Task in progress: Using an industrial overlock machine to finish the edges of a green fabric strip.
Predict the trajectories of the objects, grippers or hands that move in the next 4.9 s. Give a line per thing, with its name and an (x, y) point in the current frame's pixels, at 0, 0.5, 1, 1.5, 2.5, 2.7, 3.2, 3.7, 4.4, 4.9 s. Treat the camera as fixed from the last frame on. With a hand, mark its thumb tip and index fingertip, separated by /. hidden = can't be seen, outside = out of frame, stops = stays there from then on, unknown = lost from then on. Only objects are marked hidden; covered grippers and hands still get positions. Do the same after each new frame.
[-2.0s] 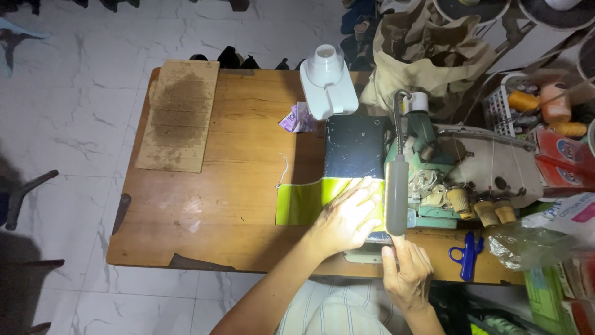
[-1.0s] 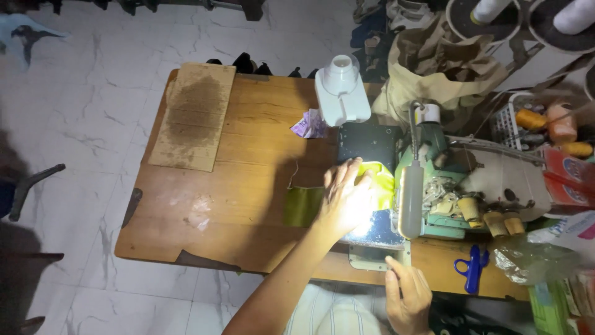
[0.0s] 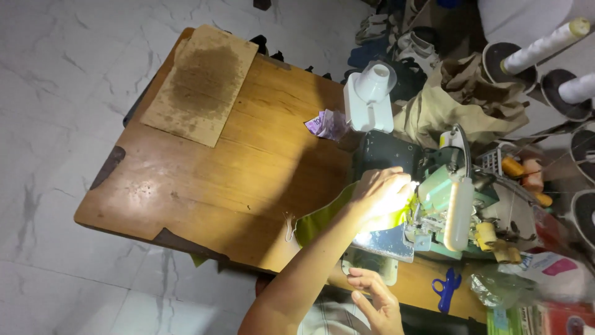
green fabric strip: (353, 208) (355, 210) (357, 213) (354, 223) (341, 224) (343, 225) (340, 228) (350, 225) (362, 224) (360, 222)
left hand: (409, 184)/(399, 196) (406, 185)/(397, 195) (407, 193)/(393, 191) (340, 191)/(351, 199) (302, 220)/(327, 207) (298, 224)/(323, 209) (282, 232)/(304, 215) (340, 202)/(352, 191) (408, 187)/(406, 190) (410, 181)/(400, 190)
right hand: (354, 293)/(349, 283) (346, 291)/(341, 283) (346, 291)/(341, 282) (371, 273)/(373, 255) (351, 235)/(365, 200) (351, 235)/(366, 201) (352, 234)/(367, 200) (348, 238)/(361, 207) (355, 241)/(359, 215) (361, 245)/(361, 223)

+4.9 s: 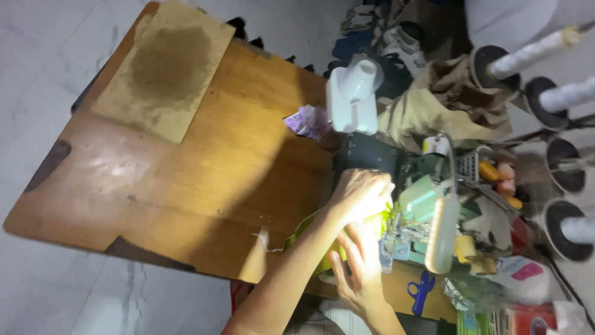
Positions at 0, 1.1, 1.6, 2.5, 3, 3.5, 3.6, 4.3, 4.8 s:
green fabric strip: (337, 228) (352, 230) stops
right hand: (337, 255)/(338, 231) (450, 246)/(475, 248) (450, 230)/(458, 234) (456, 244)/(472, 258) (451, 243)/(470, 253) (452, 239)/(472, 250) (451, 238)/(470, 253) (467, 233)/(460, 240) (434, 248)/(449, 249)

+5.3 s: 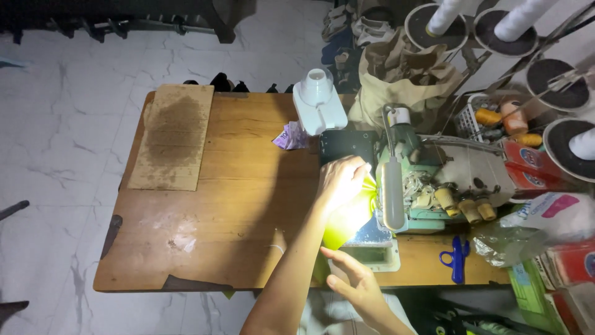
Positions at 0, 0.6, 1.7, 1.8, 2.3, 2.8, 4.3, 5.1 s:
green fabric strip: (348, 216) (346, 248) (368, 273) (369, 276) (364, 266) (359, 241) (362, 211) (371, 219)
left hand: (364, 165)/(359, 175) (348, 203)/(343, 193) (378, 261)/(376, 235) (378, 263)/(375, 234) (376, 247)/(369, 215) (367, 247)/(371, 225) (351, 223)/(356, 213) (361, 173)/(351, 160)
right hand: (329, 276)/(324, 252) (346, 292)/(343, 288) (373, 317)/(370, 298) (372, 320)/(369, 300) (372, 313)/(366, 297) (368, 300)/(360, 288) (376, 275)/(371, 267) (380, 277)/(373, 272)

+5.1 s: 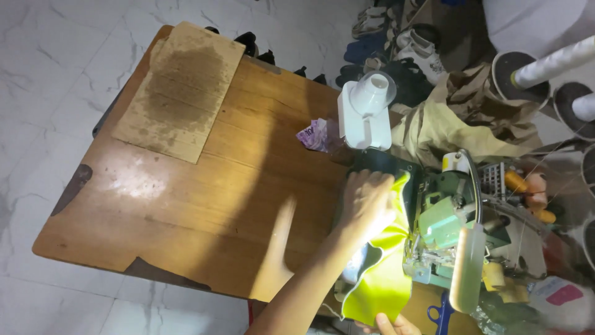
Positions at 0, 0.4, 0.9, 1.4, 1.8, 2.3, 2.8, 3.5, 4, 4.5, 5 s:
green fabric strip: (387, 251) (386, 252) (384, 247) (379, 248) (378, 248) (380, 238) (387, 222) stops
left hand: (394, 202)/(389, 185) (378, 196)/(373, 202) (376, 195)/(373, 199) (375, 193)/(372, 197) (374, 191)/(372, 195) (403, 249)/(401, 243) (381, 260)/(377, 235) stops
right hand: (377, 313)/(367, 302) (376, 312)/(373, 299) (375, 309)/(370, 296) (373, 313)/(369, 298) (372, 312)/(367, 298) (361, 311)/(350, 301) (428, 308)/(438, 286) (430, 291)/(443, 269) (442, 296)/(461, 277) (444, 293)/(459, 276) (440, 293)/(451, 278)

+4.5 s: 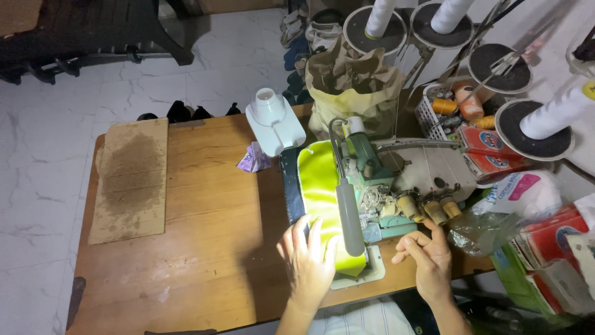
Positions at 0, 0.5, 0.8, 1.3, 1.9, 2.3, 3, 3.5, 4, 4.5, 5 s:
left hand: (333, 239)/(321, 223) (333, 239)/(321, 223) (333, 240)/(321, 223) (336, 238)/(323, 222) (334, 237)/(322, 221) (336, 238)/(322, 222) (334, 236)/(321, 221) (335, 237)/(321, 222) (333, 238)/(321, 221) (346, 266)/(349, 254) (354, 255)/(344, 229)
right hand: (408, 241)/(416, 219) (409, 242)/(413, 224) (407, 244)/(415, 225) (376, 276)/(377, 270) (375, 237)/(388, 200) (378, 244)/(398, 207) (405, 211)/(422, 215) (402, 209)/(417, 212) (406, 209)/(419, 213) (368, 284)/(366, 272) (366, 274)/(367, 265)

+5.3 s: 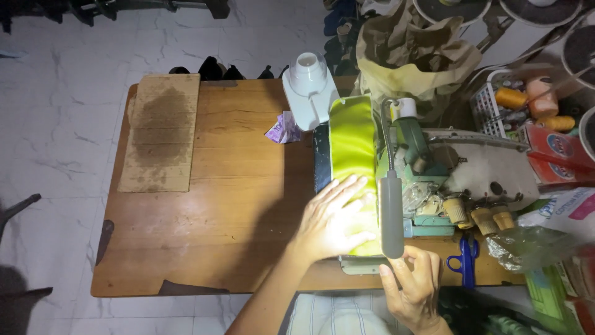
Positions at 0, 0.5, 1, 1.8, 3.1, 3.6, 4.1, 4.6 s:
green fabric strip: (355, 174) (348, 156) (327, 186) (329, 184) (304, 209) (298, 239) (290, 249) hidden
blue thread snips: (466, 259) (466, 259) (466, 259) (466, 259) (467, 251) (382, 271) (366, 245) outside
left hand: (375, 233)/(369, 197) (358, 186)/(355, 177) (341, 215)/(317, 184) (359, 188)/(367, 179) (276, 178)/(278, 186) (271, 214)/(272, 222) (256, 235)/(252, 241) (328, 295)/(323, 295)
right hand: (386, 266)/(388, 259) (391, 268)/(392, 254) (397, 285)/(392, 273) (405, 282)/(398, 274) (460, 257)/(481, 259) (389, 244)/(367, 261) (357, 223)/(361, 231) outside

